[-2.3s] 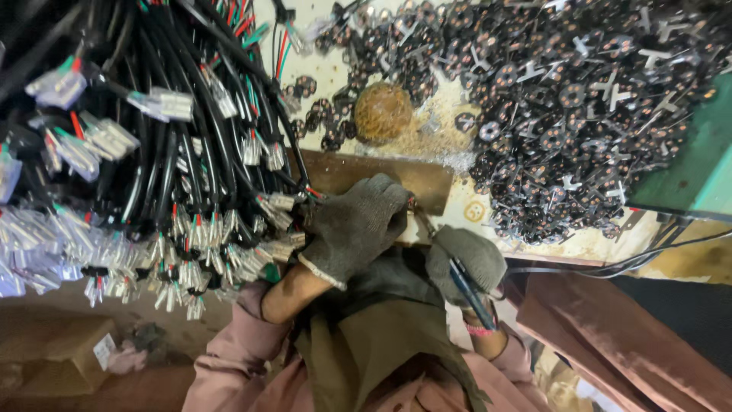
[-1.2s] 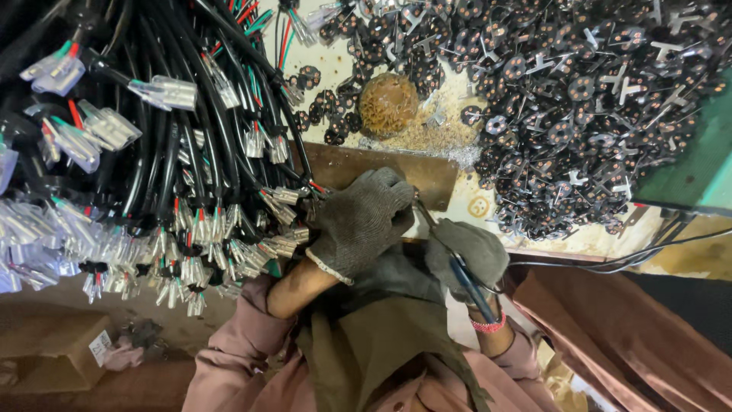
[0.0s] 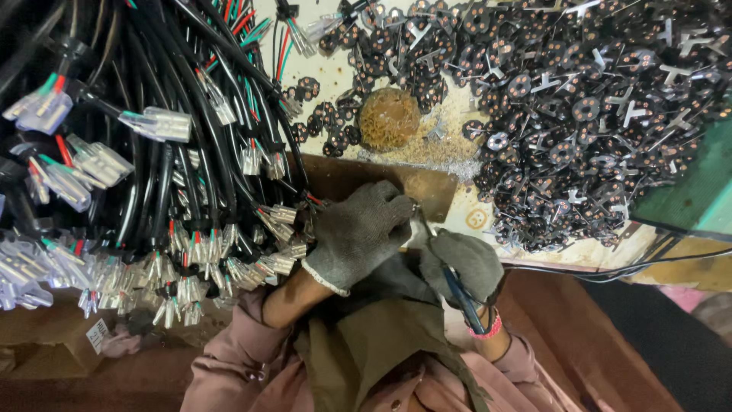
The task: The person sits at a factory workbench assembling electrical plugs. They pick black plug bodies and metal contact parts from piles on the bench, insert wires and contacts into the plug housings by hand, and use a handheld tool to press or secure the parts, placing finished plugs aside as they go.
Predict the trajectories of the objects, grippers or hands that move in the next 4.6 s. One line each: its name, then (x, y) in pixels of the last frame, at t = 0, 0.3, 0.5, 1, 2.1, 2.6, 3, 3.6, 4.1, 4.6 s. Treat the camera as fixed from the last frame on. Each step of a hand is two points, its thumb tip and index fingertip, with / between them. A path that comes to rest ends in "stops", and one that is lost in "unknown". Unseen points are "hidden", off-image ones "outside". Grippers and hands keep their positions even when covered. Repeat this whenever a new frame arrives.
blue-handled soldering iron: (451, 278) (497, 288) (470, 264) (456, 255) (439, 253) (494, 275) (492, 255) (526, 259) (465, 267) (472, 287)
black round contact disc: (413, 207) (399, 208) (395, 205) (395, 202) hidden hidden hidden hidden hidden hidden
black cable with red and green wires: hidden hidden hidden hidden hidden hidden outside (449, 256) (381, 238) (412, 245)
left hand: (406, 226)/(410, 213) (392, 221)/(398, 210) (387, 221)/(390, 205) (388, 215)/(389, 208) (401, 235)/(400, 215) (561, 197)/(558, 149) (316, 81)/(294, 62) (374, 296)/(399, 258) (390, 250)/(392, 227) (394, 256)/(403, 234)
right hand: (426, 248)/(437, 241) (456, 242)/(473, 237) (441, 224)/(454, 219) (438, 209)/(445, 197) (430, 225)/(445, 204) (460, 225)/(475, 215) (475, 219)/(492, 211) (496, 223)/(481, 219) (450, 232)/(446, 224) (468, 272)/(483, 258)

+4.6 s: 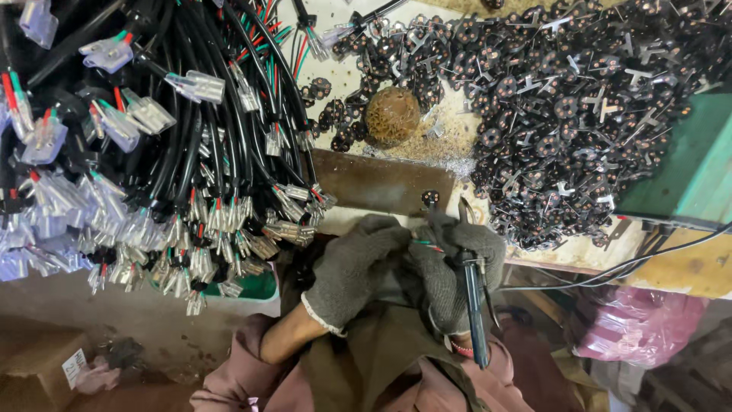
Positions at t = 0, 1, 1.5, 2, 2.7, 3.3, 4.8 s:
blue-handled soldering iron: (471, 280) (472, 272) (482, 264) (452, 248) (464, 281) (446, 280) (454, 279)
black round contact disc: (430, 198) (430, 198) (430, 198) (425, 198) (407, 196) stops
black cable with red and green wires: (412, 241) (405, 249) (407, 242) (293, 181) (395, 205) hidden hidden
left hand: (395, 254)/(403, 231) (401, 248)/(402, 235) (415, 242)/(415, 229) (393, 158)/(383, 159) (399, 209)/(397, 202) (405, 218)/(403, 208) (406, 219)/(406, 211)
right hand: (467, 266)/(480, 252) (426, 250)/(452, 234) (431, 241)/(443, 226) (408, 216)/(452, 204) (433, 251)/(441, 237) (418, 252)/(427, 239) (424, 254)/(436, 238)

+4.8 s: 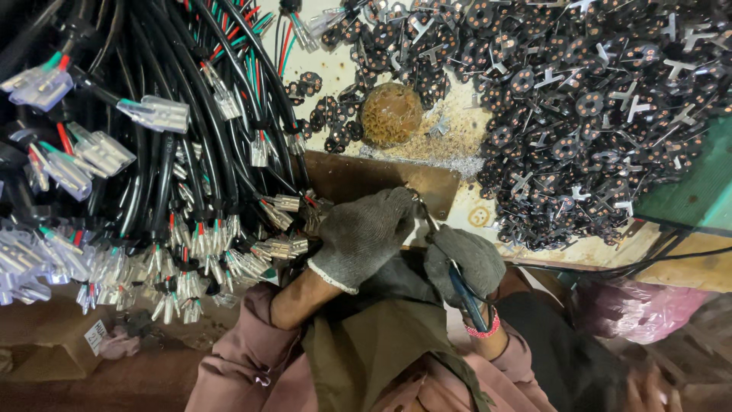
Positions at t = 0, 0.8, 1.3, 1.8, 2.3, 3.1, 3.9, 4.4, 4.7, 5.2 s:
blue-handled soldering iron: (457, 278) (448, 278) (453, 277) (454, 281) (497, 297) (434, 282) (473, 261) (465, 254) (473, 250) (477, 249)
black round contact disc: (414, 198) (413, 196) (414, 194) (412, 197) (396, 201) (406, 198) (395, 185) (408, 192) (405, 185) (412, 187)
black cable with red and green wires: hidden hidden hidden hidden hidden hidden (389, 222) (398, 212) (399, 220) (406, 217)
left hand: (409, 217)/(409, 208) (414, 223)/(403, 215) (417, 219)/(407, 212) (417, 225)/(404, 214) (393, 214)/(387, 210) (404, 217)/(396, 205) (399, 240)/(404, 224) (399, 232)/(399, 219) (400, 228)/(397, 217) (413, 228)/(410, 220)
right hand: (428, 250)/(441, 235) (421, 252)/(433, 236) (425, 249)/(435, 236) (425, 255)/(435, 242) (464, 251)/(468, 239) (404, 255)/(421, 237) (423, 237)/(450, 215) (422, 229)/(455, 208) (426, 230)/(467, 205) (430, 225)/(454, 208)

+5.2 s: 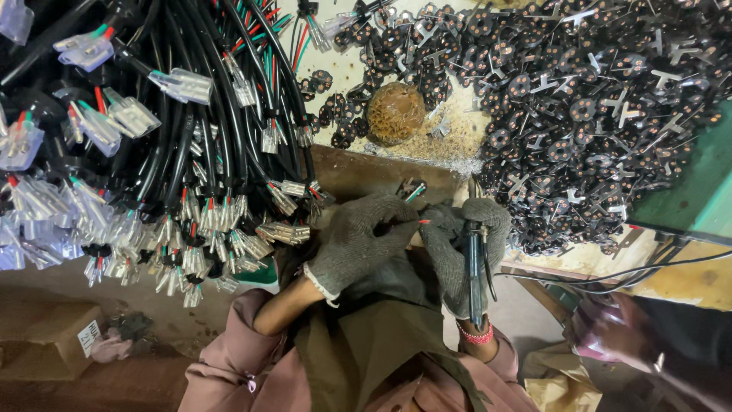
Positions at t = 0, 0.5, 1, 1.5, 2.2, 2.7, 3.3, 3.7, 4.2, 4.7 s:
blue-handled soldering iron: (475, 254) (471, 259) (444, 254) (449, 257) (448, 251) (454, 280) (449, 279) (458, 277) stops
black round contact disc: (413, 189) (347, 85) (404, 197) (413, 202) stops
black cable with red and green wires: (406, 220) (354, 108) (397, 223) (408, 212) (411, 206) hidden hidden hidden hidden hidden
left hand: (413, 229)/(410, 221) (358, 177)/(357, 154) (400, 227)/(397, 218) (402, 217)/(403, 201) (406, 213)/(398, 205) (402, 208)/(397, 202) (407, 223)/(406, 204) stops
right hand: (429, 230)/(453, 213) (436, 229)/(472, 221) (419, 227)/(435, 209) (426, 224)/(439, 206) (413, 215)/(434, 199) (435, 246)/(438, 243) (429, 250)/(437, 245) (429, 249)/(438, 240) (426, 249)/(436, 234) (429, 249)/(439, 232)

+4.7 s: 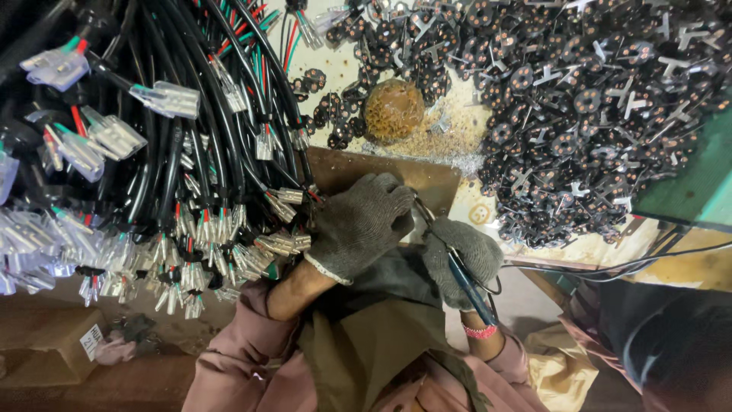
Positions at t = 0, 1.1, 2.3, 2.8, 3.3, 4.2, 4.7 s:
blue-handled soldering iron: (457, 269) (492, 298) (427, 252) (492, 285) (480, 243) (497, 236) (485, 277)
black round contact disc: (411, 193) (395, 194) (398, 188) (415, 204) (413, 206) hidden hidden
black cable with red and green wires: hidden hidden hidden hidden hidden (232, 31) (425, 239)
left hand: (407, 216)/(404, 202) (391, 207)/(389, 201) (393, 197)/(386, 196) (409, 226)/(406, 215) (372, 243)/(370, 214) (298, 154)/(293, 142) (399, 280)/(397, 246)
right hand: (430, 244)/(439, 227) (526, 229)/(544, 222) (425, 226)/(424, 207) (537, 260)/(534, 250) (451, 207)/(475, 207) (483, 202)/(508, 196) (467, 229)/(464, 209)

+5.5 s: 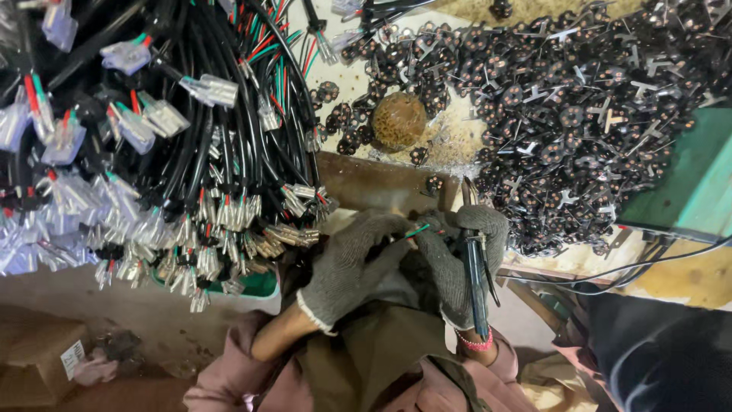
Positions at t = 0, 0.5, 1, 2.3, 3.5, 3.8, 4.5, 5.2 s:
blue-handled soldering iron: (475, 263) (473, 271) (477, 278) (477, 266) (479, 259) (450, 250) (456, 265) (447, 278)
black round contact disc: (433, 184) (433, 184) (433, 184) (433, 184) (433, 184) (425, 191) (411, 197) (410, 197)
black cable with red and green wires: (395, 239) (400, 238) (405, 243) (410, 242) (376, 215) (300, 181) (401, 204) (402, 207)
left hand: (398, 250)/(399, 229) (399, 242)/(398, 225) (404, 249)/(406, 234) (399, 248)/(400, 243) (395, 207)/(386, 210) (396, 145)/(384, 150) (403, 213)/(397, 206) (404, 216)/(395, 214)
right hand: (420, 236)/(435, 218) (426, 244)/(453, 231) (424, 246)/(441, 226) (422, 242)/(432, 228) (443, 218)/(477, 216) (419, 213)/(449, 205) (416, 242)/(435, 227) (418, 258)/(432, 244)

